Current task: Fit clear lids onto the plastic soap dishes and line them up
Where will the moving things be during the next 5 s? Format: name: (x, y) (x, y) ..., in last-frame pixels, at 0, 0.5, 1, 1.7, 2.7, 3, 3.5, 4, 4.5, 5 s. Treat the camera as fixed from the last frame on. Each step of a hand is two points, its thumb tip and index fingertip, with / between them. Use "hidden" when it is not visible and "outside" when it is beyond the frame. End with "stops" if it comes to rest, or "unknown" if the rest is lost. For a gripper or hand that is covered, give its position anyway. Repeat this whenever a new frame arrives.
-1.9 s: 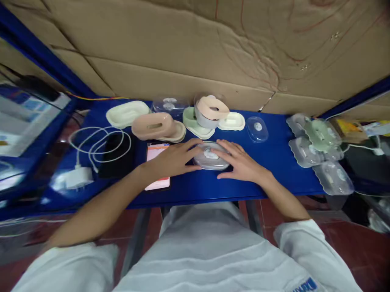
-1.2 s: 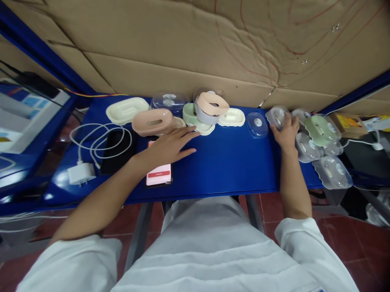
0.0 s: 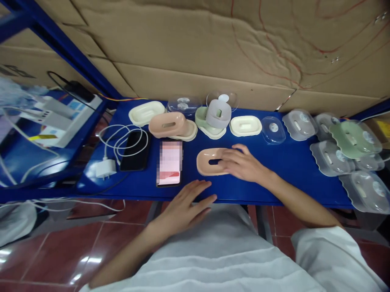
peach slotted soap dish: (214, 161) (216, 170) (216, 171) (226, 163) (219, 168) (218, 167) (220, 167) (245, 159) (277, 132) (277, 132)
cream soap dish base: (246, 126) (248, 144) (232, 152) (235, 180) hidden hidden hidden hidden hidden hidden
clear lid with sticker: (274, 130) (274, 130) (274, 130) (274, 130) (253, 135) (219, 164) (220, 164) (247, 157) (279, 129) (279, 129)
gray slotted soap dish: (218, 114) (218, 114) (218, 114) (218, 114) (218, 114) (218, 114) (218, 114) (218, 114) (218, 114) (212, 165)
left hand: (205, 206)/(214, 197) (210, 188)/(220, 180) (208, 189)/(214, 184) (212, 176)/(223, 170) (209, 178)/(211, 162) (211, 179)/(208, 157) (213, 180)/(214, 161) (215, 184)/(217, 165) (214, 185)/(218, 173) (210, 180)/(218, 169)
right hand: (224, 167)/(218, 164) (244, 156)/(238, 148) (242, 161)/(229, 155) (242, 178)/(232, 154) (254, 147)/(257, 136) (235, 179)/(226, 167) (228, 182)/(220, 165) (247, 174)/(248, 156) (218, 141)/(217, 120) (243, 168)/(224, 167)

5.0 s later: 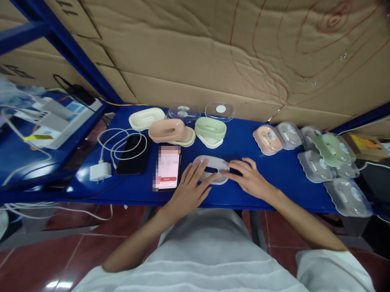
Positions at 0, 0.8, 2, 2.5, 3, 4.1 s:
gray slotted soap dish: (211, 170) (212, 170) (209, 166) (212, 167) (214, 170) (219, 180)
cream soap dish base: (211, 143) (218, 152) hidden hidden hidden hidden
clear lid with sticker: (220, 111) (220, 111) (220, 111) (220, 111) (240, 154) (220, 178)
left hand: (207, 185)/(215, 174) (207, 186)/(217, 183) (204, 181)/(212, 176) (206, 183)/(213, 177) (207, 185)/(214, 182) (214, 197)/(215, 176)
right hand: (239, 174)/(221, 172) (228, 161)/(222, 150) (220, 181)/(211, 173) (231, 116)/(232, 105) (252, 156)/(247, 144) (226, 196)/(216, 187)

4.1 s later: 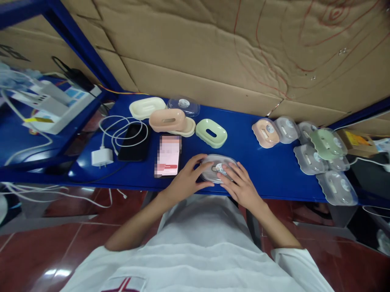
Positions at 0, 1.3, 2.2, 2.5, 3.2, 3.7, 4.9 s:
gray slotted soap dish: (218, 169) (257, 128) stops
clear lid with sticker: (219, 166) (258, 126) stops
green slotted soap dish: (211, 133) (237, 150) (213, 162) stops
cream soap dish base: (187, 128) (214, 152) hidden hidden hidden hidden hidden
clear lid with sticker: (184, 105) (184, 105) (184, 105) (182, 104) (217, 155) (216, 162) (216, 160)
left hand: (213, 184)/(214, 164) (223, 176)/(230, 167) (205, 174)/(208, 169) (208, 178)/(210, 173) (207, 177)/(208, 163) (207, 176)/(210, 166) (207, 176)/(211, 165)
right hand: (224, 184)/(215, 174) (240, 163)/(239, 156) (221, 166)/(213, 160) (195, 118)/(189, 104) (233, 172)/(229, 160) (227, 181)/(222, 171) (224, 178)/(219, 167)

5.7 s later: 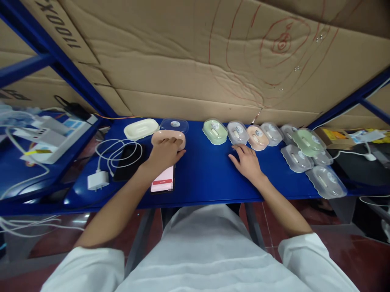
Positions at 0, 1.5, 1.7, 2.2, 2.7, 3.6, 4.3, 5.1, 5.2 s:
peach slotted soap dish: (169, 139) (233, 164) (232, 164) (210, 175) (210, 183) (211, 182) (211, 179) (213, 179) (217, 174)
cream soap dish base: (141, 129) (149, 128) (177, 139) (208, 186) hidden hidden hidden hidden hidden
clear lid with sticker: (175, 126) (175, 126) (175, 126) (175, 126) (175, 126) (215, 173) (212, 177) (214, 176) (218, 172)
left hand: (183, 149)/(180, 142) (153, 132)/(152, 131) (179, 151)/(184, 148) (201, 191)/(207, 176) (202, 196)/(208, 185) (202, 195)/(205, 180) (202, 194)/(205, 182) stops
right hand: (231, 154)/(232, 147) (233, 178)/(233, 170) (236, 177)/(234, 169) (217, 192)/(211, 182) (219, 167)/(206, 160) (229, 185)/(226, 174) (221, 197)/(218, 185) (220, 194)/(218, 183) (224, 190)/(222, 178)

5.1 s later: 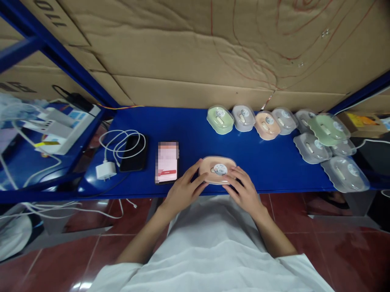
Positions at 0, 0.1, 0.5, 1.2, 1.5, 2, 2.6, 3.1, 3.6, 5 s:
gray slotted soap dish: (243, 118) (243, 118) (243, 118) (243, 118) (243, 118) (243, 118) (243, 118) (243, 118) (243, 119) (234, 115)
green slotted soap dish: (220, 120) (220, 120) (220, 120) (213, 128) (217, 130) (216, 132) (216, 130) (212, 121) (210, 135) (210, 135)
clear lid with sticker: (221, 117) (221, 117) (221, 116) (214, 125) (219, 125) (210, 116) stops
peach slotted soap dish: (218, 170) (222, 166) (208, 143) (190, 123) (194, 128) (193, 128) (190, 121) (189, 116) (185, 119) (189, 120)
clear lid with sticker: (219, 168) (223, 163) (208, 139) (187, 119) (184, 116) (182, 109) (182, 109) (182, 109) (172, 112) (172, 112)
left hand: (205, 183)/(210, 173) (204, 184)/(210, 172) (203, 154)/(209, 139) (190, 135)/(190, 122) (186, 126)/(186, 116) (193, 143)/(194, 130) (188, 127)/(191, 122) (181, 127)/(188, 121) (182, 122)/(174, 115) (180, 123)/(177, 114)
right hand: (226, 186)/(223, 175) (230, 181)/(227, 170) (228, 136)/(219, 126) (211, 143)/(209, 130) (218, 135)/(217, 124) (214, 148)/(211, 130) (215, 143)/(214, 133) (218, 137)/(215, 129) (241, 127)/(242, 115) (242, 121)/(238, 112)

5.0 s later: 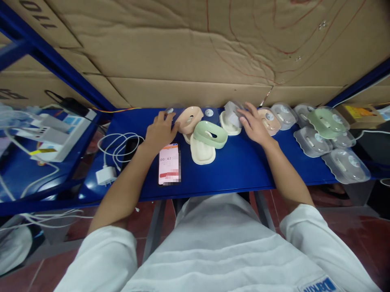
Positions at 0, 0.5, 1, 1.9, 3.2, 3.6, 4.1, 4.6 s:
gray slotted soap dish: (283, 117) (283, 117) (283, 117) (282, 114) (252, 110) (249, 111) (241, 108) (244, 108)
clear lid with sticker: (284, 114) (284, 114) (284, 114) (282, 112) hidden (276, 123) stops
peach slotted soap dish: (269, 121) (259, 122) (259, 121) (248, 132) stops
clear lid with sticker: (239, 109) (219, 108) stops
right hand: (242, 118)/(238, 110) (263, 116)/(259, 106) (248, 126)/(255, 122) (278, 119)/(283, 107) (252, 117)/(254, 114) (247, 113)/(250, 114) (244, 110)/(245, 103) (310, 114)/(327, 109)

